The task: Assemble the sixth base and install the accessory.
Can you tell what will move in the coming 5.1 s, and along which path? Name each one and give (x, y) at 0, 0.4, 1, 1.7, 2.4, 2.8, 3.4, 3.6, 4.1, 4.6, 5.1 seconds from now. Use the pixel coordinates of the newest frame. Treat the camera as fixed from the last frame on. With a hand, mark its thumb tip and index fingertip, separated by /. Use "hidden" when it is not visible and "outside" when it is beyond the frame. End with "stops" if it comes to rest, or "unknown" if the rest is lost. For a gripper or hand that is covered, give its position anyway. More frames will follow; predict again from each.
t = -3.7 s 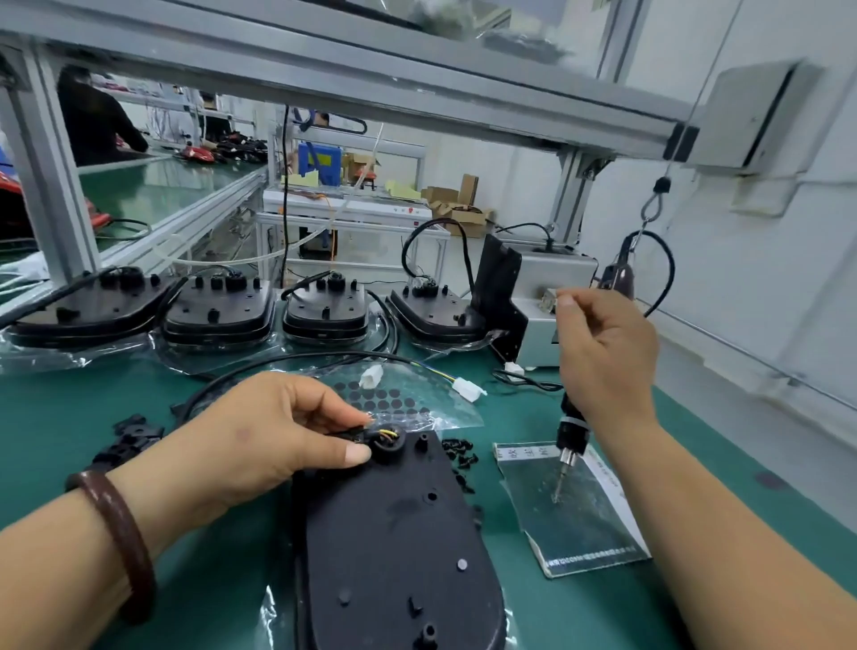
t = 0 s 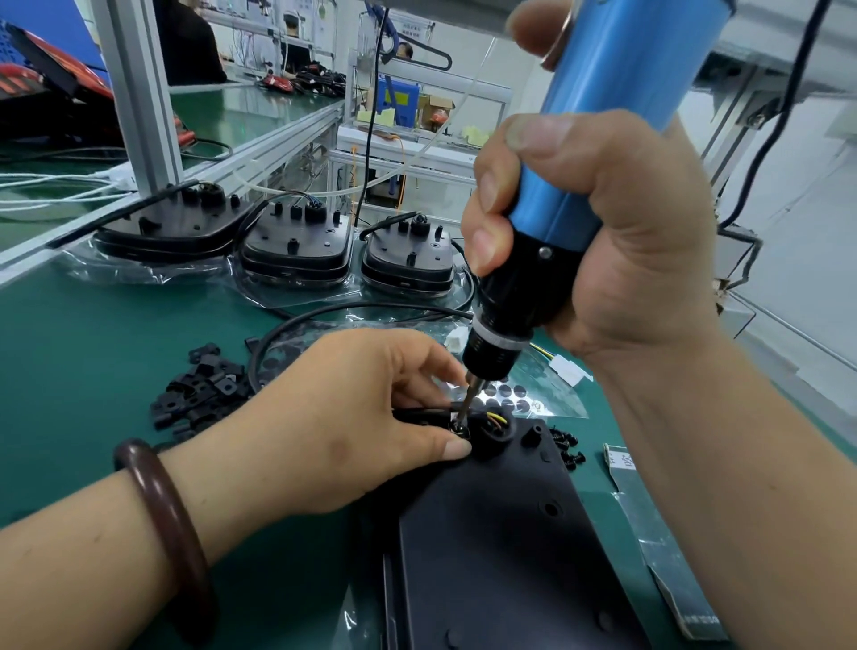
blue and black electric screwdriver: (583, 168) (603, 187) (597, 128) (610, 140) hidden hidden hidden hidden hidden hidden (632, 128)
black plastic base with cable: (509, 556) (504, 566) (501, 555) (504, 559) hidden hidden hidden hidden hidden hidden (467, 569)
left hand: (482, 453)/(476, 412) (478, 450)/(473, 419) (488, 448)/(464, 423) (486, 450)/(459, 424) unknown
right hand: (499, 162)/(507, 120) (543, 141)/(564, 115) (497, 184)/(515, 160) (511, 217)/(518, 195) unknown

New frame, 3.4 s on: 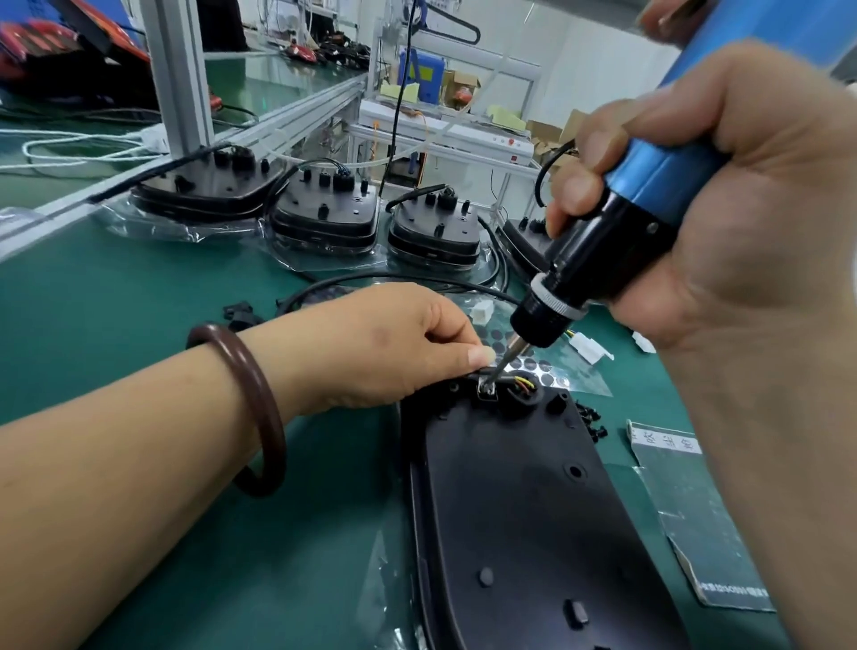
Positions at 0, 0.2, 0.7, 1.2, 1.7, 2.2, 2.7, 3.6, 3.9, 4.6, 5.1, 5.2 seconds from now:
blue and black electric screwdriver: hidden hidden hidden hidden (729, 58) (758, 39) (817, 200) (809, 326) (807, 328) outside stops
black plastic base with cable: hidden hidden hidden hidden (492, 529) (491, 528) (493, 487) (489, 511) (501, 519) (503, 507) stops
clear sheet of black dot stickers: (489, 346) (489, 346) (489, 346) (489, 346) (489, 346) (489, 346) (489, 346) (489, 346) (489, 346) (474, 330) (476, 320) (484, 319)

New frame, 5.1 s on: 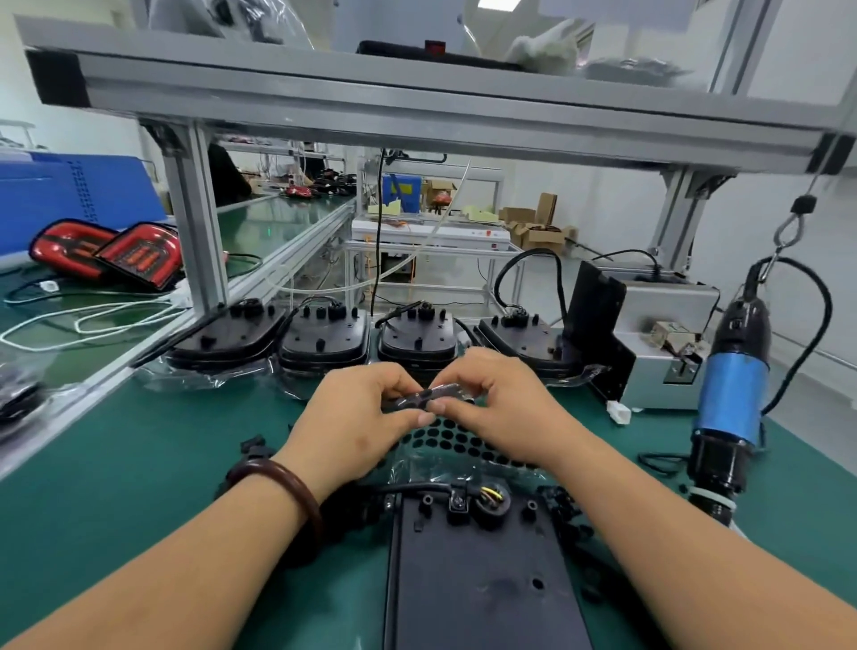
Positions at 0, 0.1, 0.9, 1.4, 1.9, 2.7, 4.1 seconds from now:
clear sheet of black dot stickers: (442, 432) (447, 430) (435, 385) (429, 390) (438, 390) (434, 398) (472, 490)
left hand: (435, 418)/(423, 407) (437, 413)/(426, 403) (431, 380)/(420, 377) (430, 377)/(423, 374) (440, 371)/(419, 391) (440, 382)/(414, 390) (488, 520)/(522, 477)
right hand: (428, 403)/(424, 395) (432, 401)/(431, 394) (429, 379)/(423, 354) (431, 368)/(434, 370) (438, 368)/(442, 374) (441, 372)/(438, 373) (539, 555)/(551, 557)

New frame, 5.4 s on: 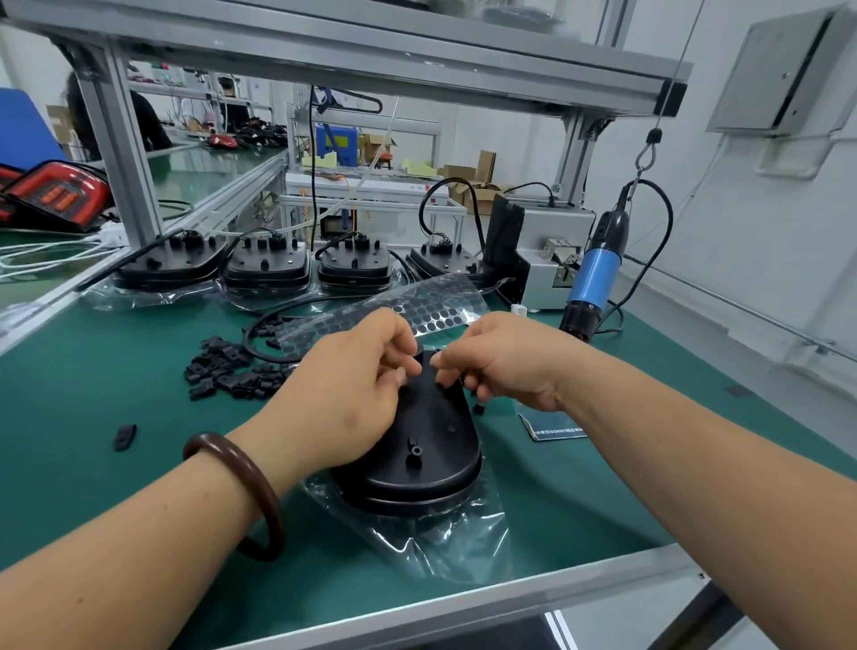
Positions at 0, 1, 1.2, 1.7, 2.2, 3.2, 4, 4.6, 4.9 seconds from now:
black plastic base with cable: (408, 429) (408, 429) (408, 429) (408, 429) (408, 429) (408, 429) (408, 429) (404, 430) (398, 413)
left hand: (396, 370)/(414, 358) (421, 387)/(430, 391) (416, 389)/(433, 392) (438, 391)/(431, 386) (286, 276)/(290, 272) (321, 127)/(324, 142) (384, 228)/(409, 175) (358, 391)/(321, 348) (313, 364)/(297, 340)
right hand: (430, 362)/(441, 381) (434, 294)/(450, 343) (435, 287)/(445, 340) (432, 304)/(425, 335) (440, 302)/(429, 339) (461, 242)/(454, 234) (460, 236)/(440, 200) (457, 369)/(441, 365) (453, 362)/(439, 335)

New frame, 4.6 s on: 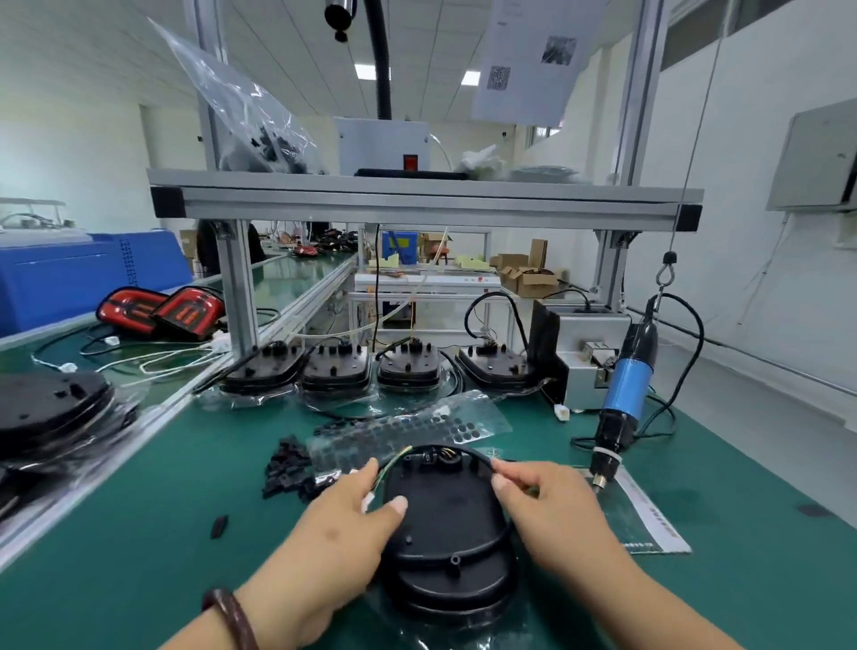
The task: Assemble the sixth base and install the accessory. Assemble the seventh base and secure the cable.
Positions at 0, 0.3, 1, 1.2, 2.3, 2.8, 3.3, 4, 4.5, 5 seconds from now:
black plastic base with cable: (446, 533) (431, 518) (97, 409) (3, 386) outside outside hidden hidden hidden hidden
black plastic base with cable: (408, 366) (408, 366) (408, 366) (408, 366) (408, 366) (410, 362) (413, 358) (420, 322) (429, 295) (454, 325)
left hand: (403, 495)/(375, 453) (367, 471)/(356, 447) (57, 399)/outside outside (186, 301)/(107, 250) (376, 368)/(384, 368) (391, 354)/(393, 355) (376, 347)/(381, 327) (424, 366)/(417, 366) (355, 291)/(363, 311)
right hand: (493, 476)/(479, 471) (487, 471)/(475, 445) (185, 360)/(176, 353) (87, 346)/(74, 344) (216, 311)/(218, 343) (446, 345)/(440, 354) (425, 351)/(434, 355) (435, 324)/(438, 323) (447, 295)/(447, 292) (489, 321)/(477, 318)

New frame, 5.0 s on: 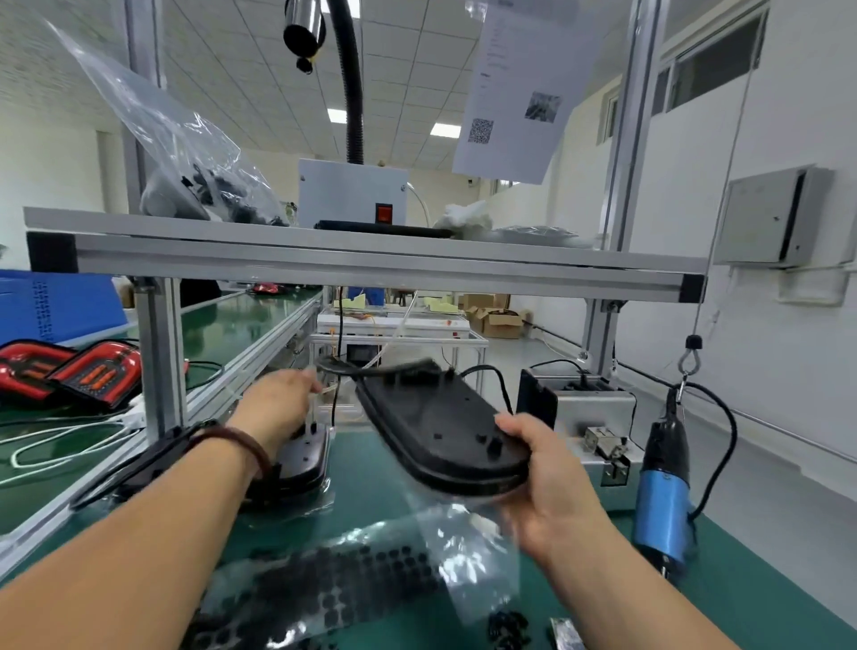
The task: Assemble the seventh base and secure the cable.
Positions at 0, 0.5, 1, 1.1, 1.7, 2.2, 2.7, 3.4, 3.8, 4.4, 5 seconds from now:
black plastic base with cable: (439, 429) (431, 616) (422, 623) (422, 623) (422, 623) (422, 623) (422, 623) (410, 604) (404, 631) outside outside
black cable with white connector: (321, 371) (331, 303) (353, 328) (359, 329) (257, 310) (278, 550) stops
left hand: (309, 367)/(318, 391) (325, 286)/(320, 313) (347, 310)/(326, 331) (354, 309)/(328, 328) (259, 280)/(247, 319) (343, 392)/(364, 369) (366, 451)/(392, 455) (301, 435)/(311, 456) (404, 435)/(415, 398) (353, 418)/(357, 424) (311, 380)/(329, 358)
right hand: (485, 422)/(470, 422) (478, 630)/(468, 576) (458, 540)/(478, 480) (405, 482)/(438, 436) (476, 372)/(457, 387) (523, 360)/(492, 379) (453, 389)/(450, 395) (453, 411)/(446, 417) (395, 421)/(387, 437) (547, 381)/(531, 393) (498, 399)/(469, 413)

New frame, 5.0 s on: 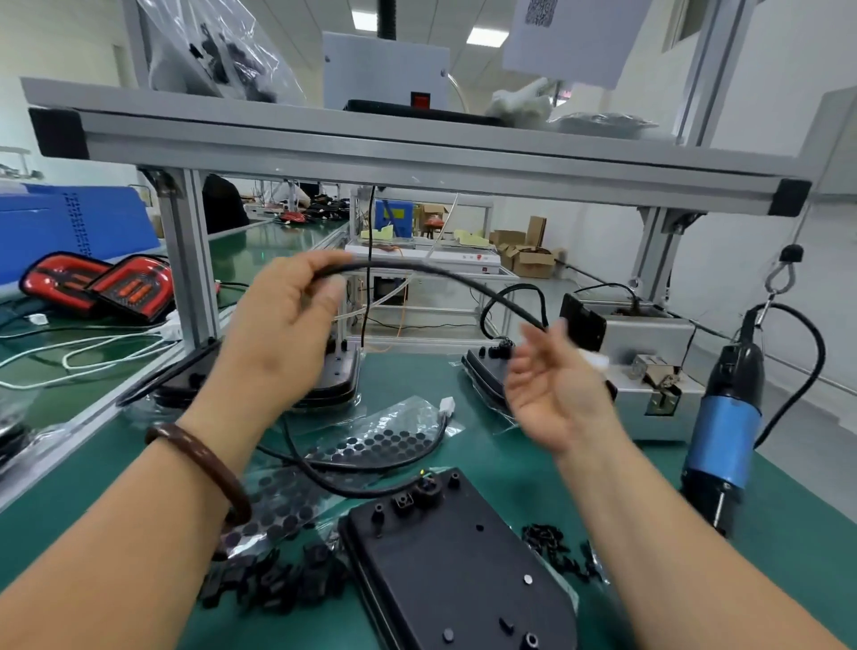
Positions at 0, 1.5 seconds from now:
black plastic base with cable: (458, 574) (465, 541)
left hand: (342, 278)/(361, 254) (445, 490)/(465, 468)
right hand: (545, 315)/(512, 329) (424, 424)/(438, 424)

